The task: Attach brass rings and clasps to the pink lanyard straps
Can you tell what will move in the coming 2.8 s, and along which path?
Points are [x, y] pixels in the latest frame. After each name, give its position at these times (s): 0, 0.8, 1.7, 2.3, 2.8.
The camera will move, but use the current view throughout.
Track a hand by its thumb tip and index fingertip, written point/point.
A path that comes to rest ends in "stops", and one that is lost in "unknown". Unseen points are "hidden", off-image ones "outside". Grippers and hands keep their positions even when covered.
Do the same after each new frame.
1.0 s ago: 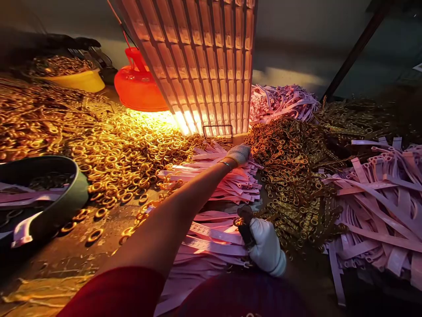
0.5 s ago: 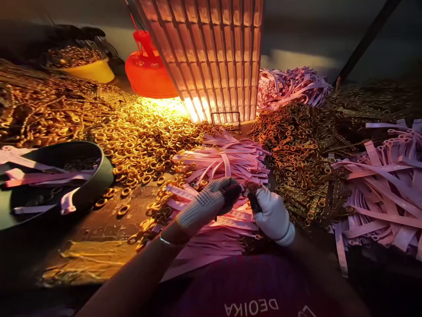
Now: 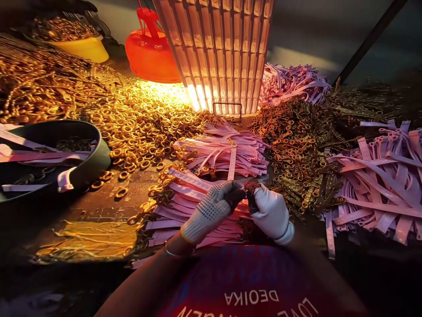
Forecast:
pink lanyard strap: [232, 164] [225, 169] [218, 187] [203, 190] [203, 190]
brass clasp: [245, 188] [247, 194] [265, 202] hidden hidden
brass clasp: hidden hidden hidden [288, 184] [255, 194]
left hand: [245, 189]/[242, 198] [243, 199]/[243, 208] [187, 181]/[193, 172] [247, 194]/[249, 196] [254, 202]/[249, 207]
right hand: [254, 200]/[248, 190] [258, 205]/[255, 204] [281, 198]/[274, 192] [291, 185]/[288, 180] [265, 214]/[256, 196]

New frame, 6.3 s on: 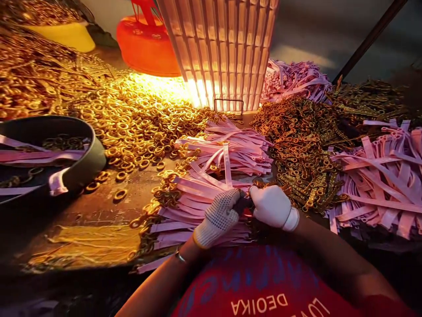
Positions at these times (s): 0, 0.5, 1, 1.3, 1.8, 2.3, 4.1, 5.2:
small dark pliers: hidden [274, 214] [272, 206] [271, 201] [269, 193] hidden [264, 193] [263, 206]
pink lanyard strap: [227, 165] [231, 186] [219, 184] [219, 184] [219, 184] [219, 184] hidden hidden
handful of brass rings: hidden hidden [223, 203] [241, 211] hidden hidden hidden hidden
brass clasp: [256, 185] [274, 195] hidden hidden hidden hidden hidden hidden
brass clasp: hidden hidden hidden [282, 177] [260, 189] [259, 194] [256, 187] [253, 191]
right hand: [253, 200]/[253, 199] [278, 207]/[279, 206] [285, 180]/[279, 179] [286, 176]/[280, 173] [265, 197]/[255, 184] [262, 208]/[253, 190] [264, 193]/[260, 191] [268, 205]/[261, 204]

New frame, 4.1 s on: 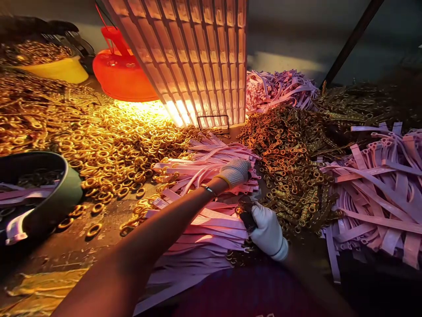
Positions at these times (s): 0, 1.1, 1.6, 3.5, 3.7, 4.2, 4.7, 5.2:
small dark pliers: [248, 217] [238, 243] [236, 243] hidden hidden hidden hidden hidden
pink lanyard strap: hidden [201, 186] [197, 190] [186, 210] stops
brass clasp: [239, 210] [224, 226] [223, 228] hidden hidden hidden hidden hidden
brass clasp: hidden hidden hidden hidden hidden [300, 223] [242, 222] [244, 220]
left hand: [252, 175]/[250, 172] [220, 232]/[213, 248] [224, 240]/[219, 254] unknown
right hand: [249, 218]/[244, 215] [244, 241]/[237, 240] [238, 237]/[240, 241] [285, 200]/[278, 198] [277, 194]/[276, 197] [288, 195]/[280, 189] [239, 241]/[238, 231] [248, 234]/[245, 233]

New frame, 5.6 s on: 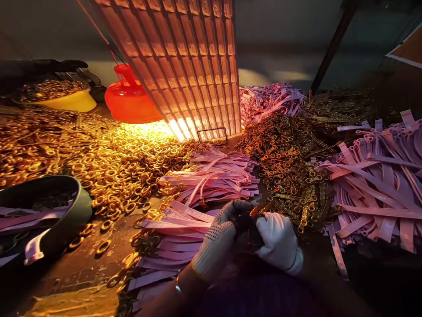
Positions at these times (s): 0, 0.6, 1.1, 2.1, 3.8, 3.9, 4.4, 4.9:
small dark pliers: [255, 232] [265, 215] [272, 209] hidden hidden hidden hidden hidden
pink lanyard strap: hidden hidden [211, 175] [204, 223] [176, 231] stops
brass clasp: [256, 212] [257, 203] [265, 200] [245, 228] hidden hidden hidden hidden
brass clasp: hidden hidden hidden hidden hidden hidden [299, 221] [242, 220]
left hand: [247, 224]/[248, 207] [245, 173]/[241, 176] [243, 187]/[243, 189] [241, 254]/[243, 253] unknown
right hand: [246, 231]/[258, 231] [261, 217]/[258, 213] [268, 210]/[262, 204] [256, 238]/[251, 241] [286, 198]/[282, 198] [282, 195]/[279, 197] [289, 193]/[284, 186] [245, 239]/[243, 211]

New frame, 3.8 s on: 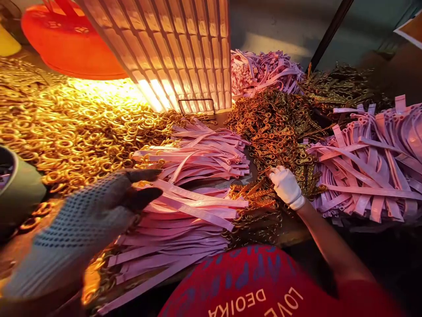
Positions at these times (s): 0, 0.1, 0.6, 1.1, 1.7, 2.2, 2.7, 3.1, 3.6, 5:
small dark pliers: hidden hidden hidden hidden [238, 221] [240, 210] [244, 202] [244, 198] [236, 209] [245, 207]
pink lanyard strap: hidden hidden hidden hidden hidden hidden hidden [207, 160] [207, 181] [222, 202]
brass clasp: hidden hidden [288, 199] [233, 198] [237, 194] [231, 202] [234, 193] [234, 191] [229, 201] hidden
right hand: [275, 178]/[271, 179] [272, 176]/[268, 178] [282, 173]/[276, 166] [235, 216]/[234, 189] [233, 215]/[241, 211] [236, 205]/[235, 207] [241, 201]/[234, 193] [245, 197]/[239, 196] [233, 211]/[236, 208] [247, 204]/[251, 199]

